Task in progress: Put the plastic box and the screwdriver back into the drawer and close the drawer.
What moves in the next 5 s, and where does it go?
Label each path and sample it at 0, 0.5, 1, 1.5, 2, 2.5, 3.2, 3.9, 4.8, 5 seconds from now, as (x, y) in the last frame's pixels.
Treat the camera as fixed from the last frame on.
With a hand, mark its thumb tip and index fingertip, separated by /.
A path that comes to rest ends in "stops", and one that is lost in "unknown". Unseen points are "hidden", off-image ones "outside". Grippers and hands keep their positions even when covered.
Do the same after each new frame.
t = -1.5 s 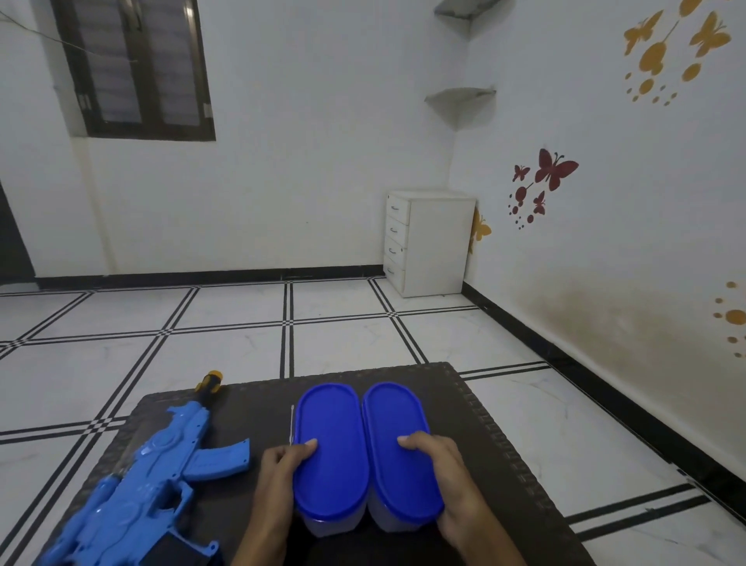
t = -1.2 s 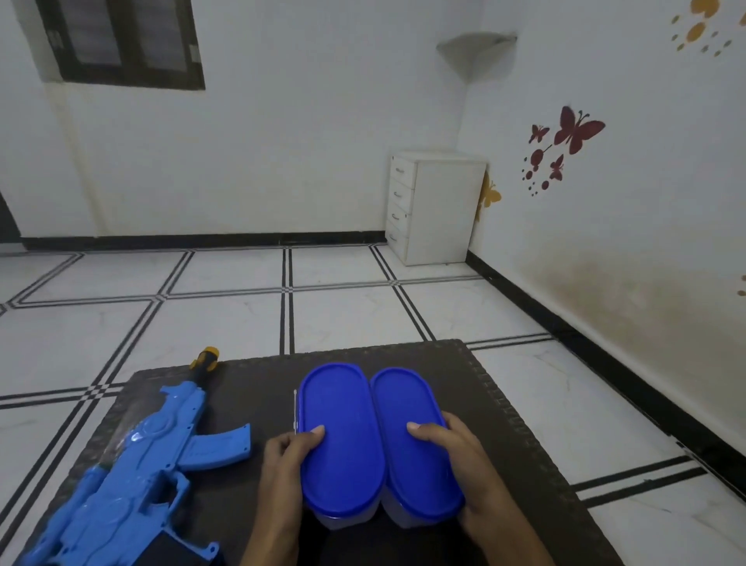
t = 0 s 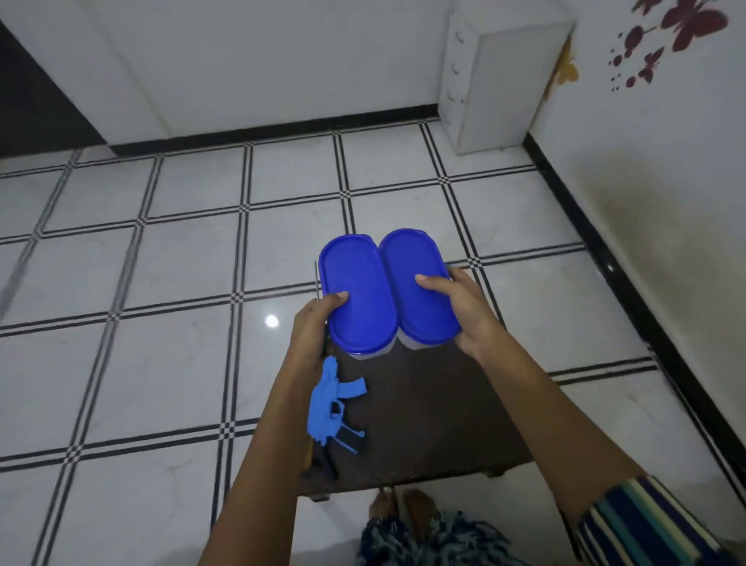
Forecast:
oval plastic box with blue lid: (357, 294) (262, 294) (46, 289) outside (31, 125) (148, 39) outside outside (425, 7) (428, 0)
oval plastic box with blue lid: (420, 287) (340, 269) (160, 281) (39, 229) (101, 123) (193, 49) outside outside (436, 23) (440, 31)
thin metal screwdriver: (317, 287) (174, 284) (18, 280) outside (11, 125) (137, 41) outside outside (421, 8) (423, 0)
left hand: (353, 295)/(353, 304) (258, 285)/(267, 290) (52, 278)/(71, 294) outside (35, 120)/(48, 139) (150, 38)/(162, 58) outside outside (426, 7)/(426, 17) (428, 1)/(428, 9)
right hand: (414, 282)/(421, 271) (327, 262)/(341, 254) (143, 273)/(178, 269) (36, 218)/(61, 219) (98, 114)/(114, 125) (190, 39)/(203, 54) outside outside (438, 19)/(449, 26) (441, 28)/(463, 29)

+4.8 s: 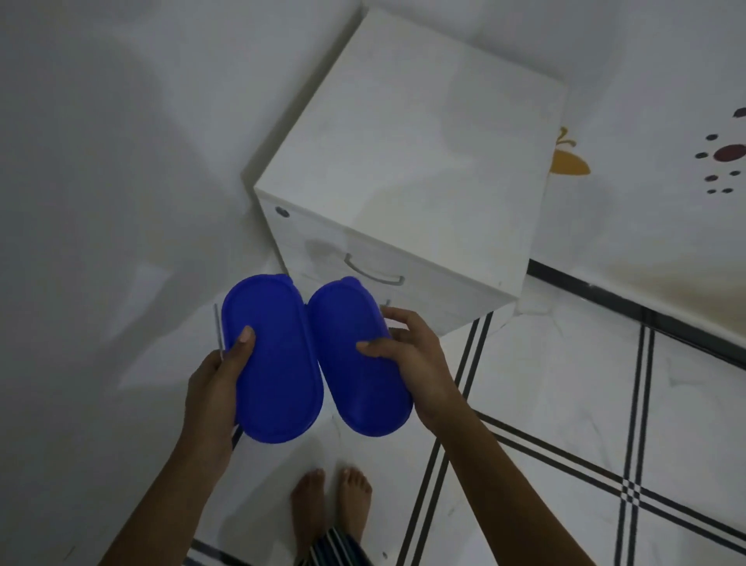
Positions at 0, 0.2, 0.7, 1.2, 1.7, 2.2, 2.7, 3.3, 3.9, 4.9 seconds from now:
oval plastic box with blue lid: (273, 358) (261, 311) (295, 284) (286, 261) (263, 259) (333, 283) (374, 285) (378, 291) (358, 270) (358, 270)
oval plastic box with blue lid: (359, 357) (364, 336) (371, 330) (362, 357) (370, 344) (404, 317) (418, 313) (416, 317) (406, 284) (406, 284)
thin metal screwdriver: (219, 338) (199, 312) (243, 298) (236, 282) (215, 257) (281, 257) (327, 264) (330, 269) (297, 261) hidden
white drawer with metal handle: (375, 264) (375, 264) (376, 263) (367, 285) (354, 292) (368, 318) (368, 318) (368, 318) (368, 318) (357, 283)
left hand: (250, 330)/(264, 339) (233, 305)/(243, 312) (273, 286)/(277, 305) (272, 272)/(273, 294) (260, 254)/(264, 268) (310, 266)/(308, 278) (353, 267)/(345, 288) (357, 272)/(337, 293) (292, 285)/(290, 291) (352, 280)/(339, 236)
right hand: (357, 346)/(378, 309) (354, 332)/(392, 265) (359, 331)/(376, 273) (349, 356)/(361, 304) (362, 332)/(353, 314) (403, 306)/(394, 312) (436, 307)/(425, 306) (434, 318)/(431, 315) (369, 304)/(409, 276) (358, 301)/(416, 255)

